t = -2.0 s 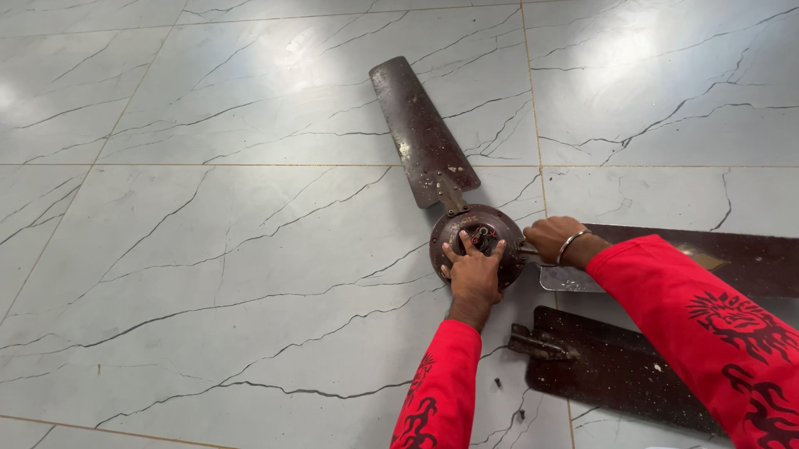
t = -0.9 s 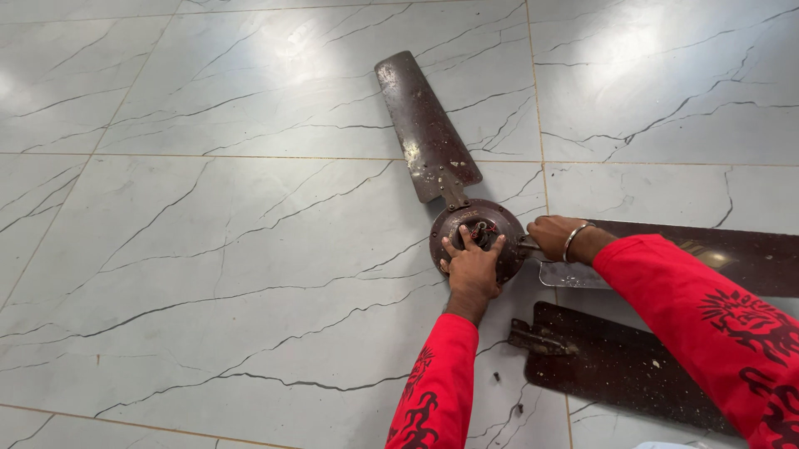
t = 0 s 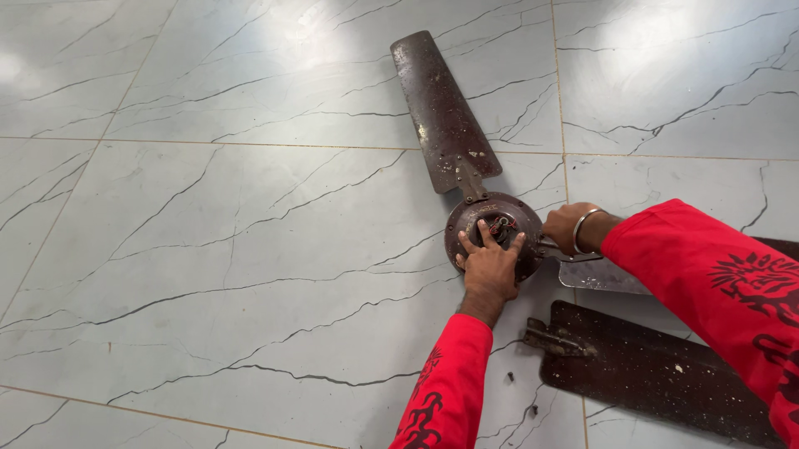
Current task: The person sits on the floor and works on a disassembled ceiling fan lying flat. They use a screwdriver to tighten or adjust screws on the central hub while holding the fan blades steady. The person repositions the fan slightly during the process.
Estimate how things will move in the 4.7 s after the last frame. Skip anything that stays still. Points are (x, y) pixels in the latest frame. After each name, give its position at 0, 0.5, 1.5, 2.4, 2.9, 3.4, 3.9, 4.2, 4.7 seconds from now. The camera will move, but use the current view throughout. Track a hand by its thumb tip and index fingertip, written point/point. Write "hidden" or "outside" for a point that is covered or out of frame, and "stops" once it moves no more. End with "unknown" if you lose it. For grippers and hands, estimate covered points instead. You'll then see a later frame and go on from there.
right hand: (562, 242)/(554, 240) (556, 249)/(560, 243) (551, 235)/(559, 224) (552, 238)/(558, 241) (547, 234)/(556, 244) (550, 240)/(560, 242) (554, 244)/(561, 245) (559, 240)/(567, 235) (559, 237)/(570, 229)

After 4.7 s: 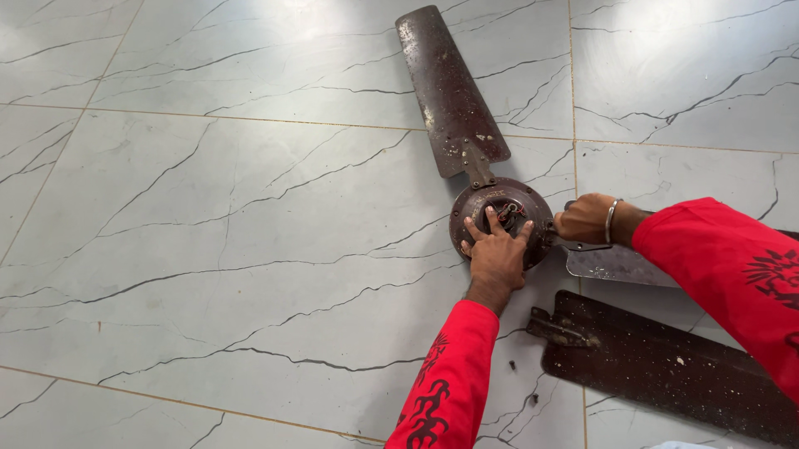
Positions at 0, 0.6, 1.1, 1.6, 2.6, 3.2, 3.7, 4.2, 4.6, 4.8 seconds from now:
right hand: (563, 226)/(576, 218) (551, 226)/(560, 244) (558, 221)/(566, 226) (560, 219)/(567, 222) (566, 224)/(567, 223) (551, 221)/(567, 226) (560, 232)/(564, 227) (562, 226)/(576, 217) (559, 229)/(562, 225) (561, 225)/(562, 212)

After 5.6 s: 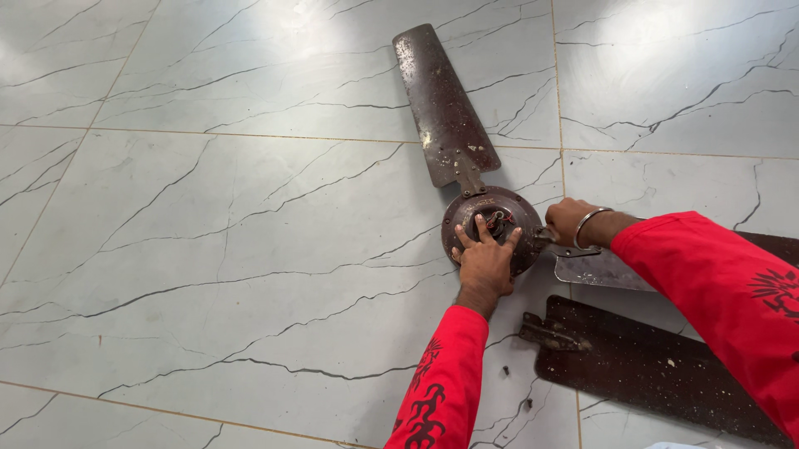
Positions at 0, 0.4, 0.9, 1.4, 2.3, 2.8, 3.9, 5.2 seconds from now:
right hand: (548, 230)/(556, 231) (557, 238)/(567, 234) (546, 232)/(553, 235) (560, 236)/(565, 234) (550, 230)/(556, 227) (558, 240)/(562, 236) stops

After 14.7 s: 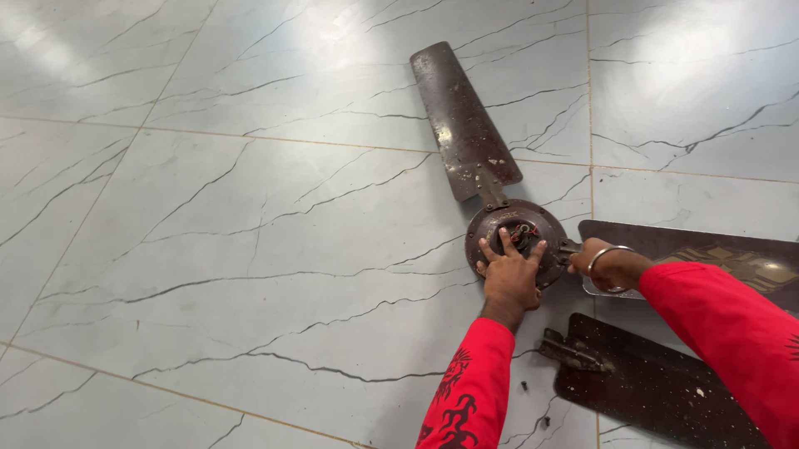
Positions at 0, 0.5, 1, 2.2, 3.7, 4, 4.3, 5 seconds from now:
screwdriver: (569, 253) (567, 254) (564, 252) (570, 247) (569, 244) (575, 244) (588, 252) (590, 253)
right hand: (568, 260)/(569, 272) (583, 271)/(582, 266) (573, 263)/(586, 264) (577, 259)/(575, 258) (571, 264)/(576, 269) (567, 248)/(579, 248) (556, 258)/(569, 258) (561, 258)/(561, 253)

